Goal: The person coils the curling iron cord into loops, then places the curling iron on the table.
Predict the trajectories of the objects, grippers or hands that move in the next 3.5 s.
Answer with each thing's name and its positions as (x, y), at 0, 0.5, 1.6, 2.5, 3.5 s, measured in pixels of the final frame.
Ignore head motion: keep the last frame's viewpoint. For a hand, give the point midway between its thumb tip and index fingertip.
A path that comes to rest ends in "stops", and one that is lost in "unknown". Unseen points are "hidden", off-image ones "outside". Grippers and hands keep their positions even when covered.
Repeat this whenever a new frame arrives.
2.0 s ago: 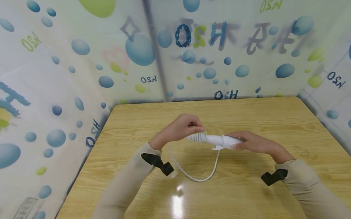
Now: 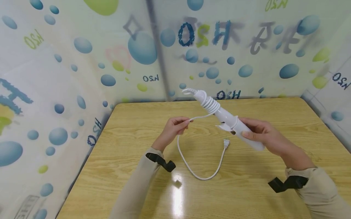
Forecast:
white curling iron with cord: (227, 118) (221, 141) (219, 147) (220, 128) (221, 119)
left hand: (187, 122) (192, 124) (201, 130) (207, 131) (197, 123)
right hand: (237, 124) (234, 140) (229, 146) (230, 131) (234, 125)

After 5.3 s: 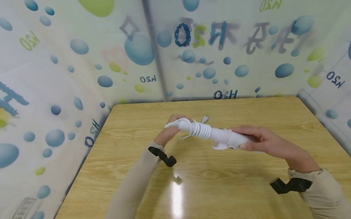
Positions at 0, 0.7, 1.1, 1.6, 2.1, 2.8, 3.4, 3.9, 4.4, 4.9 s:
white curling iron with cord: (219, 136) (214, 158) (215, 157) (216, 138) (218, 124) (224, 112) (219, 121) (217, 133) (225, 122) (220, 144)
right hand: (232, 137) (226, 154) (224, 154) (226, 140) (227, 127) (234, 118) (229, 127) (230, 135) (238, 127) (233, 143)

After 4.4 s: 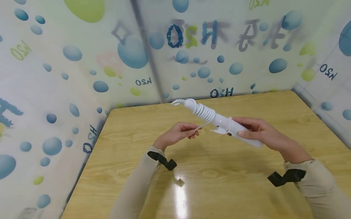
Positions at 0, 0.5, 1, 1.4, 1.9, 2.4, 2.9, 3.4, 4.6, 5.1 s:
white curling iron with cord: (220, 120) (217, 142) (212, 155) (211, 153) (213, 138) (213, 125) (217, 112) (215, 113) (211, 134) (210, 152)
left hand: (194, 130) (192, 128) (190, 123) (192, 121) (195, 125) (199, 128) (196, 130) (191, 127) stops
right hand: (232, 125) (228, 141) (224, 150) (222, 150) (223, 139) (222, 127) (227, 117) (225, 119) (222, 135) (219, 148)

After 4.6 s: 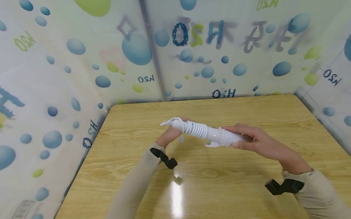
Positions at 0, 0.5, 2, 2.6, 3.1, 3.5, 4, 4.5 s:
white curling iron with cord: (214, 134) (212, 152) (214, 135) (213, 122) (213, 123) (214, 128) (219, 122) (221, 117)
left hand: (190, 127) (192, 124) (202, 129) (197, 131) (194, 134) (197, 133) (195, 132) (189, 130)
right hand: (225, 136) (222, 148) (221, 136) (223, 126) (223, 127) (224, 131) (229, 126) (230, 122)

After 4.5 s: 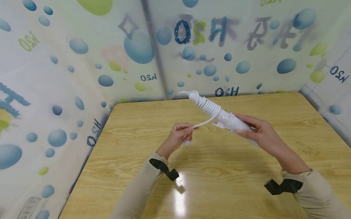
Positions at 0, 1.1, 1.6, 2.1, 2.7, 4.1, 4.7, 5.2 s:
white curling iron with cord: (224, 116) (215, 152) (211, 162) (211, 151) (214, 128) (214, 135) (215, 131) (214, 142)
left hand: (192, 129) (197, 143) (195, 147) (201, 142) (204, 125) (204, 144) (199, 139) (194, 135)
right hand: (232, 121) (224, 148) (221, 158) (219, 149) (222, 131) (223, 135) (224, 134) (220, 140)

